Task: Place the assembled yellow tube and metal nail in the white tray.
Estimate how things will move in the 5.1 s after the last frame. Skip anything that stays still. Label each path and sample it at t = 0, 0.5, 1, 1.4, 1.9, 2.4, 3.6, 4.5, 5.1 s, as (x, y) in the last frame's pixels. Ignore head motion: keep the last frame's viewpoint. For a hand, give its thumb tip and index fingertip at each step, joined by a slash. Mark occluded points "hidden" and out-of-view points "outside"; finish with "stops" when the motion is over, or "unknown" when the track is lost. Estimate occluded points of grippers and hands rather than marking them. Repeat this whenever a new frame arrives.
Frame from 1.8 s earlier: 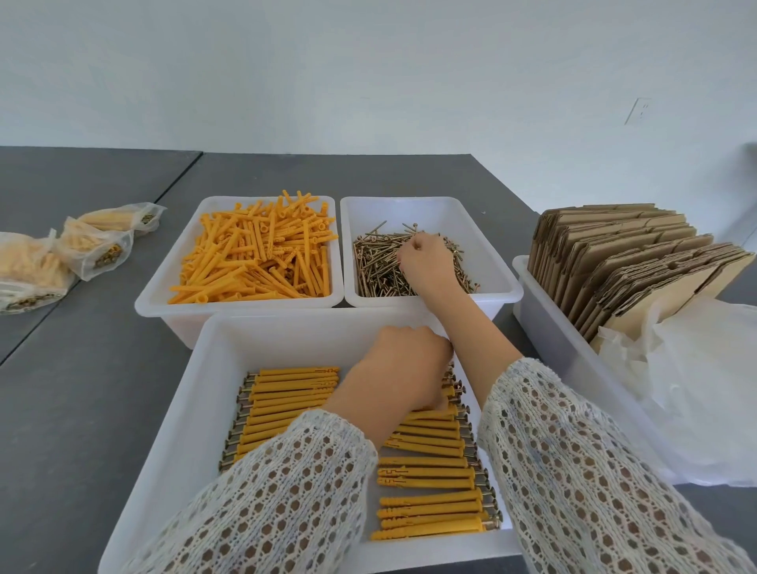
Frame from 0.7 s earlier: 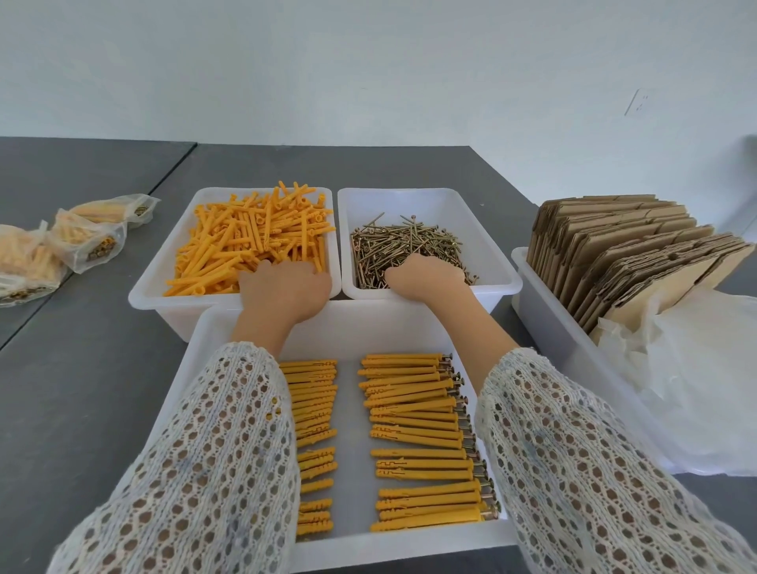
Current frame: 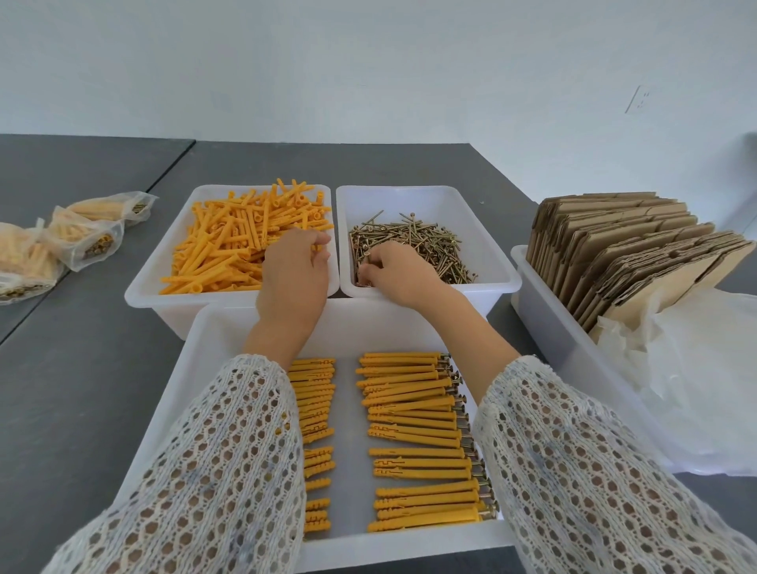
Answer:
yellow plastic tube: hidden (322, 253) (332, 245) (338, 243) (341, 247) (342, 221) hidden hidden hidden
metal nail: hidden (375, 241) (376, 229) (375, 227) (373, 230) (350, 211) hidden hidden hidden
left hand: (317, 246)/(323, 233) (299, 252)/(320, 233) (328, 241)/(334, 239) (334, 242)/(340, 246) (339, 243)/(338, 250) (343, 220)/(340, 230) (451, 392)/(442, 374) (334, 248)/(340, 260) (309, 260)/(317, 261)
right hand: (365, 269)/(375, 286) (367, 237)/(371, 259) (398, 216)/(375, 227) (392, 219)/(372, 225) (385, 220)/(366, 228) (385, 195)/(361, 221) (403, 244)/(389, 252) (378, 269)/(388, 282) (397, 251)/(394, 263)

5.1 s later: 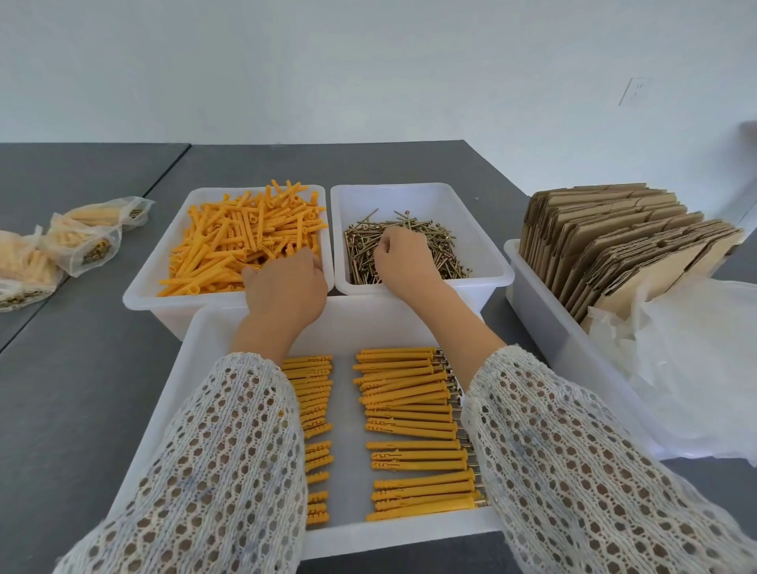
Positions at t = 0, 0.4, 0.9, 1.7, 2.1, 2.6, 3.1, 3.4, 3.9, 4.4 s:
yellow plastic tube: hidden hidden (299, 248) (359, 242) (359, 243) (355, 252) (358, 247) (359, 247) (360, 258) (358, 242)
metal nail: hidden (397, 216) (380, 221) (405, 223) (409, 225) (391, 232) (411, 227) (413, 227) (388, 234) (411, 227)
left hand: (304, 259)/(313, 260) (316, 252)/(316, 254) (313, 247)/(315, 244) (327, 240)/(340, 244) (327, 240)/(338, 244) (329, 242)/(342, 249) (326, 240)/(338, 247) (325, 240)/(337, 246) (334, 244)/(346, 254) (326, 239)/(339, 244)
right hand: (391, 248)/(389, 260) (402, 255)/(382, 243) (385, 223)/(379, 242) (421, 215)/(395, 226) (430, 217)/(402, 226) (401, 219)/(380, 236) (430, 217)/(403, 225) (434, 218)/(405, 225) (401, 222)/(380, 238) (430, 219)/(402, 226)

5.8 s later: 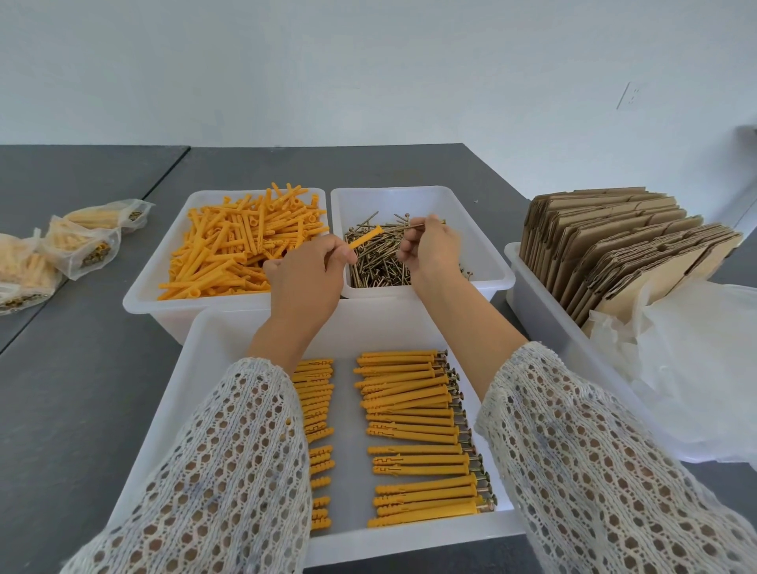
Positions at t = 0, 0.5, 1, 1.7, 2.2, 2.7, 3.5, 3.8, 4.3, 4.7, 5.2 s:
yellow plastic tube: (360, 240) (362, 242) (347, 222) (416, 379) (409, 397) stops
metal nail: (409, 226) (405, 226) (352, 195) (465, 360) hidden hidden hidden hidden hidden hidden hidden
yellow plastic tube: hidden hidden hidden hidden hidden hidden hidden hidden (321, 209) (333, 227) (345, 256)
left hand: (335, 240)/(352, 258) (340, 241)/(353, 258) (345, 232)/(349, 248) (441, 376)/(428, 389) (426, 377)/(413, 366) (434, 371)/(414, 357) (312, 265)/(309, 264) (307, 265)/(306, 280) (319, 250)/(331, 246) (316, 252)/(321, 239) (348, 248)/(328, 285)
right hand: (429, 223)/(410, 226) (413, 222)/(396, 228) (379, 197)/(353, 248) (436, 228)/(414, 233) (429, 230)/(408, 238) (408, 242)/(397, 257) (371, 275)/(377, 267) (377, 265)/(387, 275) (394, 257)/(397, 264) (424, 253)/(411, 227) (396, 201)/(383, 219)

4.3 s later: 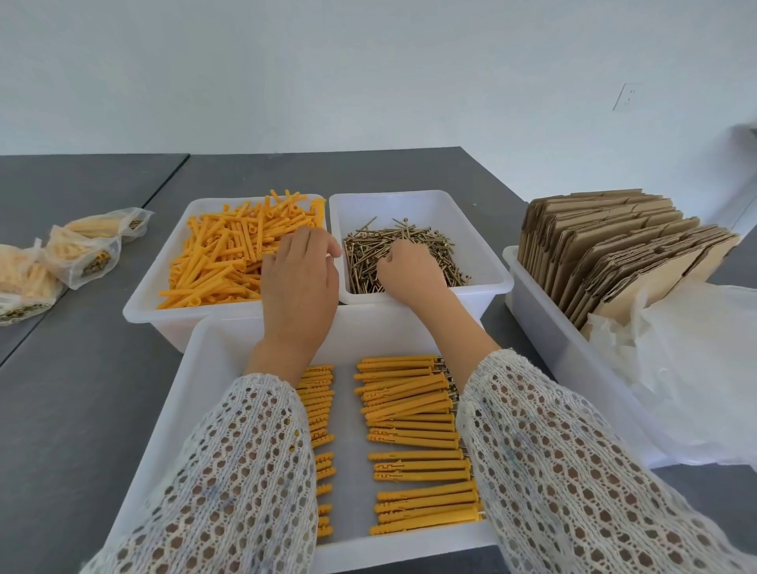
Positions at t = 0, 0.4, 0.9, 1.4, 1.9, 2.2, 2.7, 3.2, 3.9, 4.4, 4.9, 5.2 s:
yellow plastic tube: (319, 217) (331, 234) (343, 262) (342, 259) (344, 255) (343, 250) (347, 232) (387, 374) hidden hidden hidden hidden
metal nail: hidden (405, 226) (391, 226) (383, 236) (387, 235) (369, 235) (351, 215) (439, 361) hidden hidden hidden hidden
left hand: (318, 257)/(330, 253) (315, 258)/(320, 246) (347, 255)/(327, 292) (341, 254)/(324, 291) (338, 249)/(321, 290) (335, 245)/(323, 286) (344, 239)/(364, 248) (422, 373)/(416, 370) (437, 333)/(421, 345) (337, 259)/(339, 276) (303, 279)/(293, 288) (304, 275)/(295, 293)
right hand: (392, 262)/(395, 270) (422, 258)/(410, 232) (394, 207)/(381, 225) (385, 219)/(362, 245) (388, 219)/(367, 243) (358, 223)/(346, 252) (434, 215)/(397, 233) (433, 227)/(404, 233) (413, 231)/(394, 238) (370, 273)/(381, 288) stops

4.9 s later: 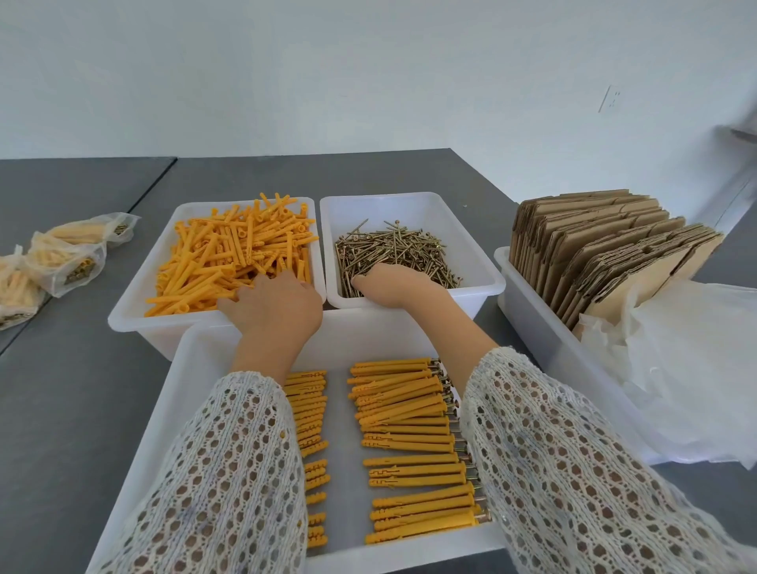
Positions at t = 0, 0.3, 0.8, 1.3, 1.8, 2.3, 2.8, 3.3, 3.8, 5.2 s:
yellow plastic tube: hidden hidden hidden hidden hidden hidden hidden hidden (297, 255) (312, 263)
left hand: (294, 283)/(284, 292) (295, 279)/(286, 298) (299, 276)/(304, 275) (298, 273)/(293, 274) (283, 267)/(285, 269) (284, 265)/(292, 270) (290, 267)/(296, 278) (293, 267)/(297, 281) (292, 255)/(299, 264) (299, 262)/(298, 269)
right hand: (359, 275)/(375, 293) (358, 273)/(375, 291) (360, 274)/(377, 287) (339, 265)/(372, 284) (361, 271)/(364, 280) (368, 275)/(368, 281) (363, 276)/(362, 280) (364, 274)/(366, 282) (370, 272)/(367, 275) (372, 269)/(361, 265)

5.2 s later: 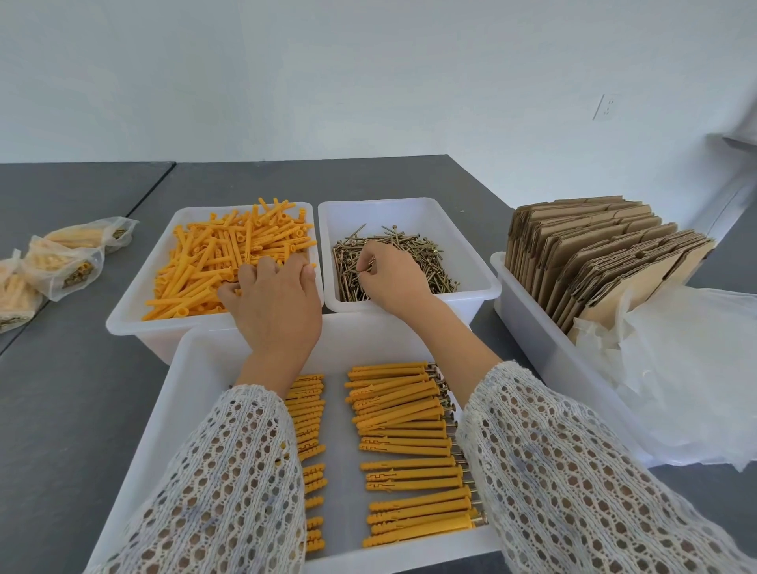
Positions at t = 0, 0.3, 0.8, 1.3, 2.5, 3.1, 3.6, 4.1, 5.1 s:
yellow plastic tube: (310, 267) (310, 266) (315, 271) (318, 275) (320, 274) (301, 253) (313, 280) (338, 263) (313, 228)
metal nail: hidden hidden hidden hidden hidden (364, 229) (383, 227) (379, 217) (322, 204)
left hand: (298, 266)/(297, 273) (297, 267)/(294, 273) (298, 266)/(300, 280) (304, 270)/(303, 283) (313, 267)/(313, 274) (313, 240)/(306, 240) (291, 234)/(315, 263) (339, 262)/(328, 287) (321, 216)/(348, 235)
right hand: (370, 273)/(359, 270) (363, 275)/(351, 276) (358, 275)/(350, 283) (359, 280)/(353, 290) (346, 277)/(350, 291) (376, 252)/(370, 248) (383, 236)/(370, 223) (369, 223)/(359, 232) (399, 209)/(374, 229)

